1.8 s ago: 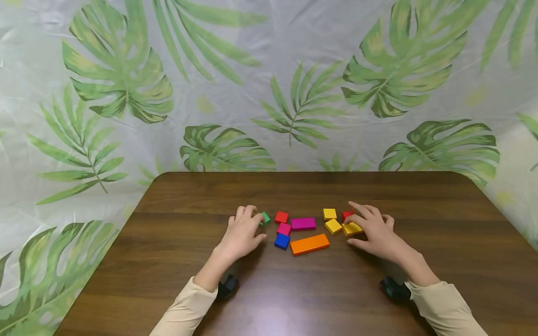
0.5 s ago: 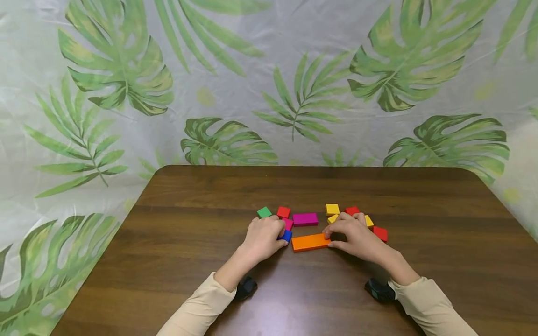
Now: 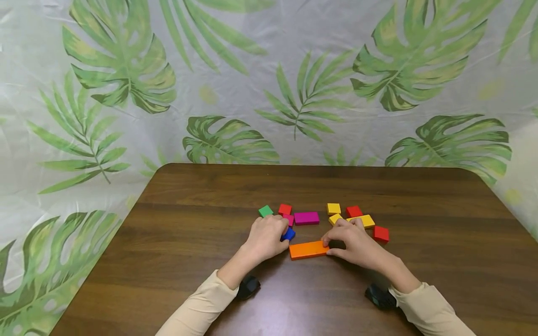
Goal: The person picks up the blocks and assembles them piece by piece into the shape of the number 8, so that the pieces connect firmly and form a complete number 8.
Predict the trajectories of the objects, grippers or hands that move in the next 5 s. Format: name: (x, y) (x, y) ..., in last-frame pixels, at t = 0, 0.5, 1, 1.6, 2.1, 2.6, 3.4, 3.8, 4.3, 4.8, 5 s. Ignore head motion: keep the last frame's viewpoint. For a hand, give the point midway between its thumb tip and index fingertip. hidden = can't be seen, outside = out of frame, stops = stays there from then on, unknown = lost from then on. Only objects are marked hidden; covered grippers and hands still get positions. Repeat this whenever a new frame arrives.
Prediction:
left hand: (287, 237) (282, 240) (283, 245) (284, 234) (289, 221) (289, 220) (288, 226) (290, 227) (290, 233) (294, 256) (294, 255)
right hand: (327, 250) (327, 256) stops

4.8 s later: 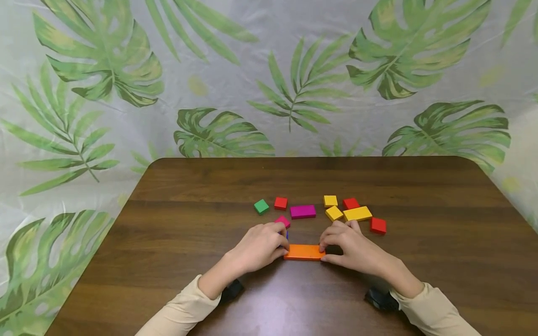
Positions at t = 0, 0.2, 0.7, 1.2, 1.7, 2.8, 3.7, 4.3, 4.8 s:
yellow square block: (334, 214) (334, 214) (333, 214) (333, 213) (327, 226) (325, 239) stops
yellow square block: (330, 201) (330, 201) (330, 201) (330, 201) (330, 201) (330, 201) (330, 202) (330, 205) (326, 215)
right hand: (324, 255) (324, 255) (339, 220) (335, 216) (330, 229) (328, 242) (337, 200) (333, 206) (330, 218)

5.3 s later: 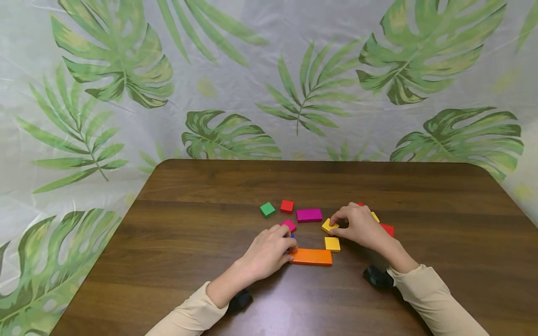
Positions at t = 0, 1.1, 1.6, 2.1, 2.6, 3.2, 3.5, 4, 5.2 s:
right hand: (333, 230) (330, 232) (327, 225) (319, 218) (316, 221) (317, 223) (317, 223) (326, 237) (333, 257)

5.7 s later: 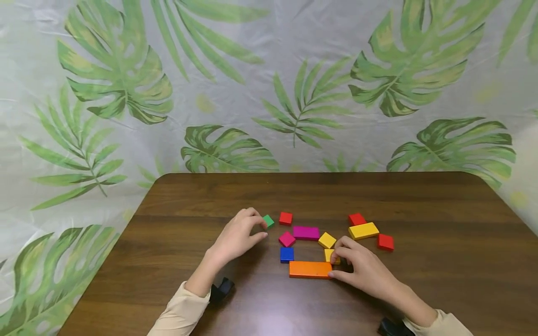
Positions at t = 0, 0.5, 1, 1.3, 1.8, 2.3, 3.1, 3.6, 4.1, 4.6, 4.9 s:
green square block: (267, 221) (267, 222) (265, 227) (264, 234) (265, 248) (269, 269) (287, 284) stops
left hand: (271, 232) (271, 223) (270, 229) (270, 236) (270, 251) (273, 271) (290, 285) (290, 284) (284, 264) (284, 220) (289, 220)

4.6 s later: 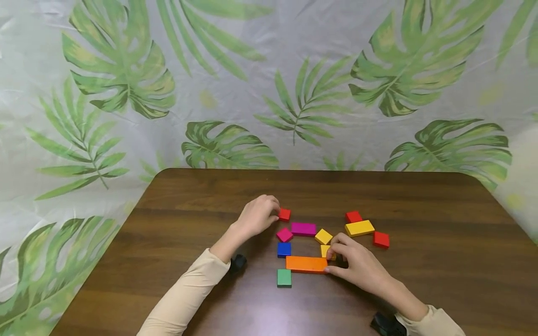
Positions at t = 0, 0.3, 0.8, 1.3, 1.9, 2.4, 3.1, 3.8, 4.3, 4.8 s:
red square block: (284, 215) (284, 214) (277, 219) (266, 232) (259, 259) (260, 277) (269, 300) (281, 299) stops
left hand: (282, 217) (287, 216) (281, 221) (272, 233) (264, 261) (262, 280) (274, 301) (285, 299) (282, 298) (282, 294)

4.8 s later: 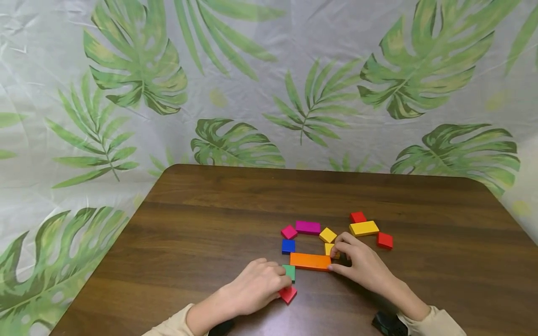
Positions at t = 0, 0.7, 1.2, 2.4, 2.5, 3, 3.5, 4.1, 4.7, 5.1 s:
red square block: (385, 241) (385, 241) (385, 241) (385, 239) (386, 239) (379, 249) (368, 261) (344, 276) (335, 277) (336, 277)
left hand: (287, 290) (290, 270) stops
right hand: (332, 263) (332, 264) (332, 264) (386, 240) (386, 242) (381, 254) (369, 267) (347, 279) (337, 280) (337, 280)

